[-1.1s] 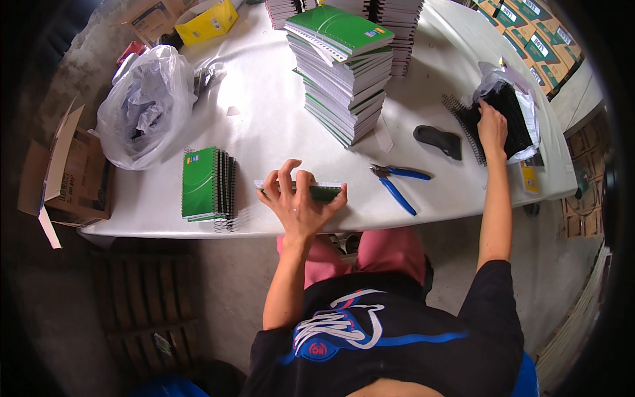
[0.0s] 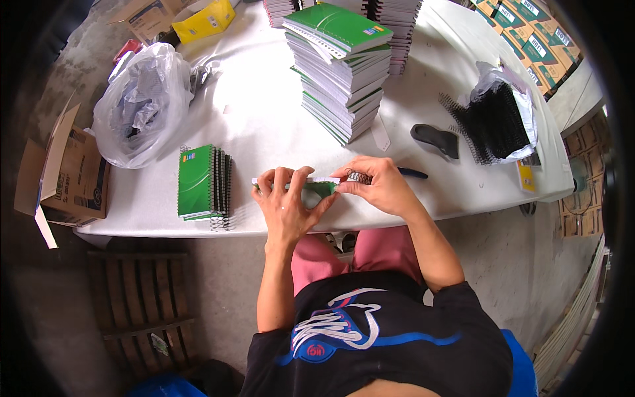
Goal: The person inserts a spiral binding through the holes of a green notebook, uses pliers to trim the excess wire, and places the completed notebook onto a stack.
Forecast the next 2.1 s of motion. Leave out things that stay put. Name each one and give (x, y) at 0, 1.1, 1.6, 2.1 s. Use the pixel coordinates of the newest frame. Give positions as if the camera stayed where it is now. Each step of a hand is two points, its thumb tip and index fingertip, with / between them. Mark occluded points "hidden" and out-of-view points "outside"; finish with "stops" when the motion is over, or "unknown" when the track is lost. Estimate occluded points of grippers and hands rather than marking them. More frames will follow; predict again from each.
green notebook: (296, 187) (303, 197) (303, 196) (311, 195)
black spiral binding coil: (358, 178) (360, 183) (364, 185) (362, 192)
left hand: (332, 197)/(309, 176) (340, 195)/(317, 189) (345, 194)/(312, 188) (340, 198)/(311, 176)
right hand: (339, 188)/(335, 174) (353, 195)/(346, 181) (353, 194)/(345, 184) (360, 192)/(347, 184)

